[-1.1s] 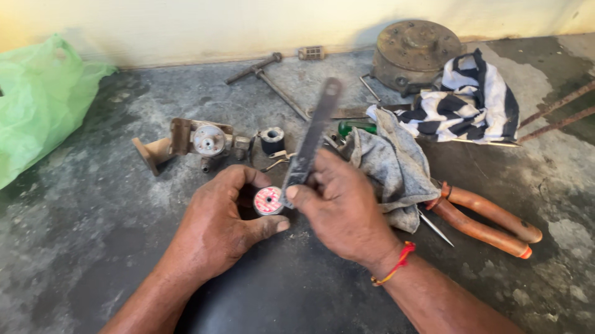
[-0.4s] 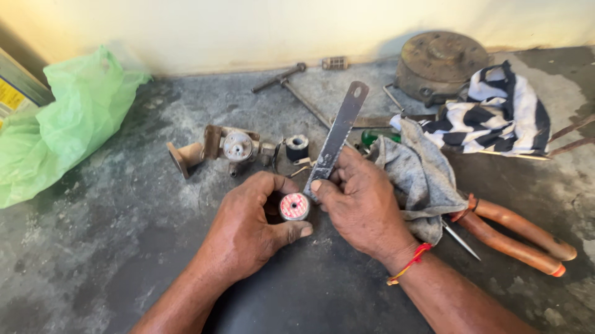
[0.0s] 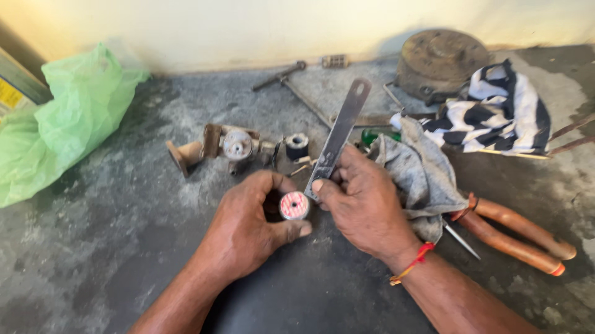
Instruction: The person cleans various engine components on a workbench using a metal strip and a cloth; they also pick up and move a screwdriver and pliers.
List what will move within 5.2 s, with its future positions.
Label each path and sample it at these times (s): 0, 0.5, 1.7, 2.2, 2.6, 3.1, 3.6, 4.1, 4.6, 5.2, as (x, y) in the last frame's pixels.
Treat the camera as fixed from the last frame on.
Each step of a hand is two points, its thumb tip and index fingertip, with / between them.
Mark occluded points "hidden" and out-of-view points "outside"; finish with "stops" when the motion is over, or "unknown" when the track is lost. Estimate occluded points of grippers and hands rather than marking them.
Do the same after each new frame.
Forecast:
hacksaw blade (metal strip): (338, 137) (337, 141) (324, 134) (322, 128) (327, 129) (333, 129) (335, 129) (327, 132) (323, 138) (328, 132)
right hand: (313, 189)/(312, 177) (315, 186)/(315, 175) (313, 187)/(316, 182) (315, 181)/(321, 178) (316, 181)/(320, 179) (317, 175)/(319, 170) (317, 180)/(320, 174) (312, 186)/(313, 180) (311, 189)/(313, 183) (313, 180)/(317, 176)

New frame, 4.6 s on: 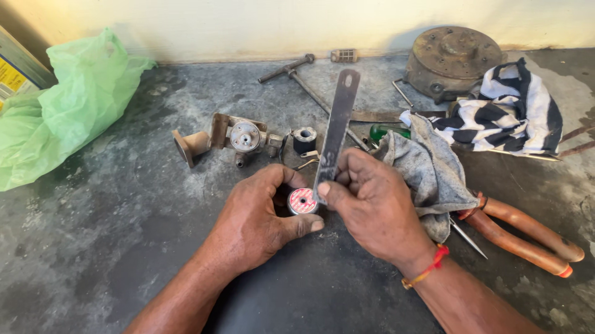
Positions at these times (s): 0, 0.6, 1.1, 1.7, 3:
hacksaw blade (metal strip): (337, 135) (341, 130) (345, 133) (334, 133) (318, 156)
small metal cylinder with red-and-white label: (302, 202) (302, 204) (302, 203) (303, 204) (275, 164)
grey cloth: (430, 174) (430, 174) (430, 174) (430, 174) (403, 194)
left hand: (318, 228)/(302, 192) (317, 228)/(306, 192) (315, 228)/(303, 193) (319, 231)/(303, 198) (269, 160)/(282, 148)
right hand: (321, 187)/(324, 181) (324, 178)/(327, 174) (324, 182)/(327, 179) (320, 185)/(324, 181) (397, 158)/(405, 139)

